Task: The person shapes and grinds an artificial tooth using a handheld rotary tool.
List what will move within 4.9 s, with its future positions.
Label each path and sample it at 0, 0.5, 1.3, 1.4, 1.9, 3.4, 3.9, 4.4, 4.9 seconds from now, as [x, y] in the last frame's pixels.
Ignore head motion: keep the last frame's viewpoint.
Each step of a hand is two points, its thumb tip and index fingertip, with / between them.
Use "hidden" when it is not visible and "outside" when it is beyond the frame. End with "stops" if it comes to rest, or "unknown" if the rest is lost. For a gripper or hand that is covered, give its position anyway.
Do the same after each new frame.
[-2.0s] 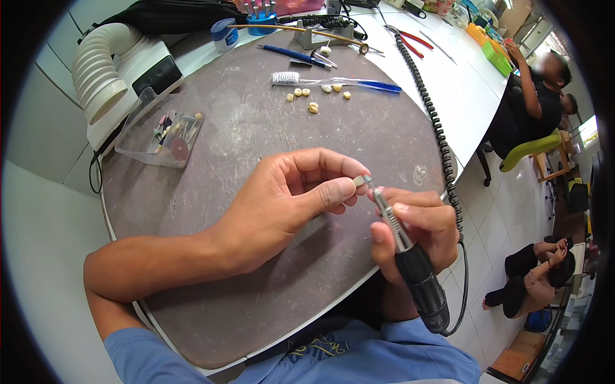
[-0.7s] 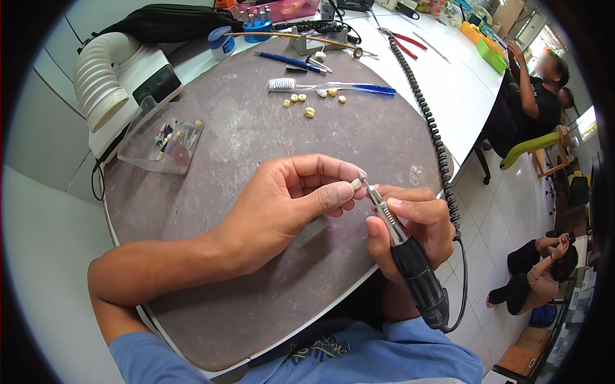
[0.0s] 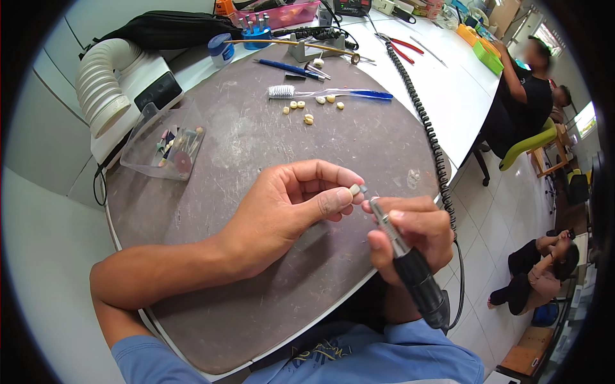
black corded rotary tool: [410, 264] [440, 229] [430, 206] [431, 206] [444, 204] [486, 130] [486, 134] [536, 163] [434, 224]
small ivory artificial tooth: [355, 190] [357, 185] hidden hidden hidden [346, 217] [345, 217] [340, 162] [343, 145]
left hand: [351, 195]/[357, 183] [357, 192]/[364, 173] [364, 182]/[367, 177] [366, 183]/[369, 177] [377, 191]/[382, 187] [341, 220]/[350, 210] [341, 220]/[348, 210] [339, 171]/[343, 164] [335, 148]/[347, 142]
right hand: [366, 223]/[396, 208] [404, 185]/[411, 166] [395, 157]/[391, 145] [397, 155]/[393, 144] [405, 148]/[399, 138] [470, 116]/[473, 118] [469, 121]/[471, 121] [524, 126]/[516, 124] [404, 205]/[407, 170]

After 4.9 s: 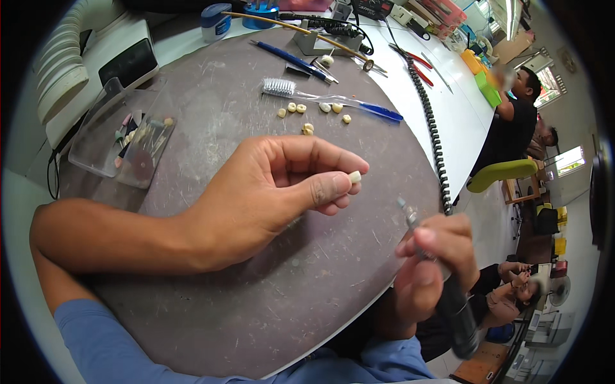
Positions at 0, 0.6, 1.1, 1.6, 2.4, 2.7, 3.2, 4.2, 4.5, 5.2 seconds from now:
black corded rotary tool: [446, 290] [428, 285] [424, 289] [422, 288] [426, 288] [418, 286] [420, 285] [417, 288] [411, 292] [416, 287]
small ivory artificial tooth: [355, 178] [388, 204] [386, 204] stops
left hand: [348, 182]/[358, 172] [383, 210]/[386, 198] [382, 207]/[385, 197] [380, 208]/[384, 198] [385, 211]/[387, 198] [382, 211]/[383, 199] stops
right hand: [417, 264]/[427, 225] [398, 245]/[434, 238] [390, 250]/[431, 239] [378, 252]/[426, 238] [392, 249]/[429, 241] [381, 247]/[421, 239] [382, 246]/[423, 238] [382, 248]/[422, 241] [375, 250]/[413, 245] [379, 248]/[419, 240]

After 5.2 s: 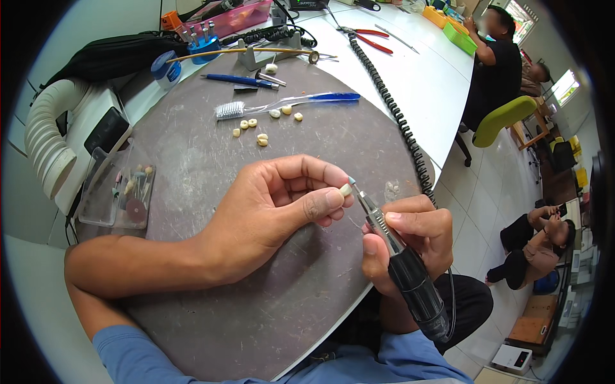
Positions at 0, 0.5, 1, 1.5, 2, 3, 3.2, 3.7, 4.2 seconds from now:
black corded rotary tool: [405, 265] [402, 266] [403, 267] [403, 268] [405, 270] [409, 214] [406, 213] [498, 213] [450, 184]
left hand: [339, 195]/[344, 183] [342, 196]/[346, 184] [342, 197]/[346, 185] [343, 197]/[347, 185] [341, 197]/[343, 184] [322, 184]/[334, 183] [318, 175]/[328, 176] [338, 184]/[332, 173] [339, 199]/[341, 194]
right hand: [355, 232]/[395, 214] [354, 231]/[391, 215] [352, 234]/[390, 216] [355, 234]/[391, 217] [357, 235]/[395, 219] [354, 176]/[351, 163] [350, 175]/[346, 161] [511, 176]/[439, 135] [450, 147]/[378, 169]

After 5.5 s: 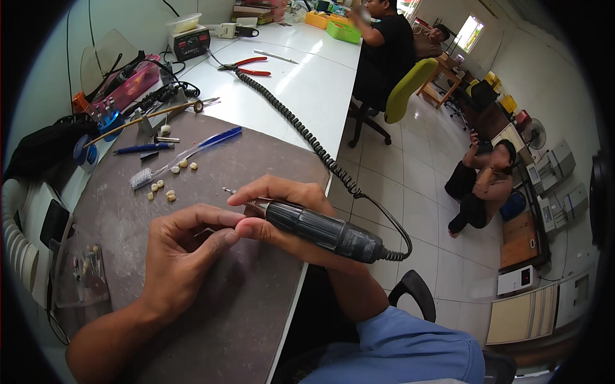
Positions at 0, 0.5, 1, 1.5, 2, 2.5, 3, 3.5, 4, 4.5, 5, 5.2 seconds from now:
black corded rotary tool: [303, 225] [305, 232] [303, 229] [311, 228] [310, 220] [303, 248] [300, 247] [296, 248] [297, 244] [294, 253] [308, 239] [323, 239]
left hand: [235, 232]/[240, 219] [236, 240]/[241, 230] [236, 236]/[240, 226] [222, 233]/[231, 223] [219, 214]/[227, 208] [228, 235]/[234, 230] [235, 236]/[239, 232] [236, 238]/[236, 234] [228, 226]/[232, 225] [249, 245]/[243, 238] [222, 211]/[231, 206] [220, 213]/[229, 200]
right hand: [237, 229]/[237, 198] [242, 237]/[239, 203] [243, 227]/[243, 195] [257, 206]/[255, 185] [259, 227]/[260, 178] [246, 273]/[235, 202] [233, 253]/[231, 203] [234, 251]/[231, 208] [239, 243]/[235, 206] [231, 266]/[230, 208] [254, 233]/[254, 193] [302, 231]/[287, 184]

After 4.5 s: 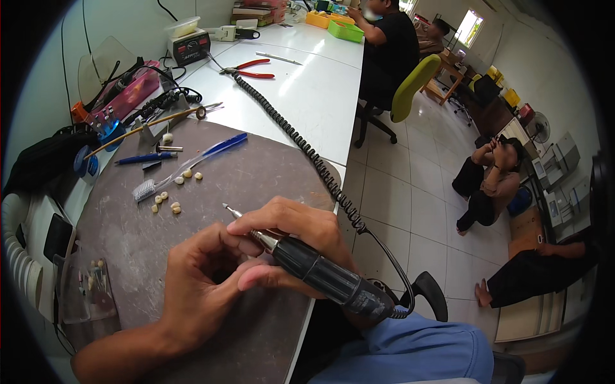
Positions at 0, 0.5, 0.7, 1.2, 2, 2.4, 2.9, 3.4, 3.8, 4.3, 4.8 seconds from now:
black corded rotary tool: [307, 265] [322, 252] [339, 253] [339, 273] [327, 276] [324, 277] [325, 277] [326, 279] [324, 282] [326, 280] [326, 285]
small ivory artificial tooth: hidden hidden [232, 225] [247, 234] stops
left hand: [260, 258]/[253, 250] [230, 224]/[240, 218] [229, 227]/[236, 212] [242, 241]/[247, 226] [238, 242]/[244, 228] [237, 242]/[243, 229] [238, 242]/[243, 229] [239, 244]/[243, 231] stops
right hand: [242, 281]/[239, 221] [265, 247]/[263, 205] [317, 246]/[298, 195] [289, 259]/[308, 229] [274, 266]/[303, 236] [270, 269]/[299, 237] [274, 270]/[301, 240] [270, 269]/[299, 238] [270, 274]/[294, 242] stops

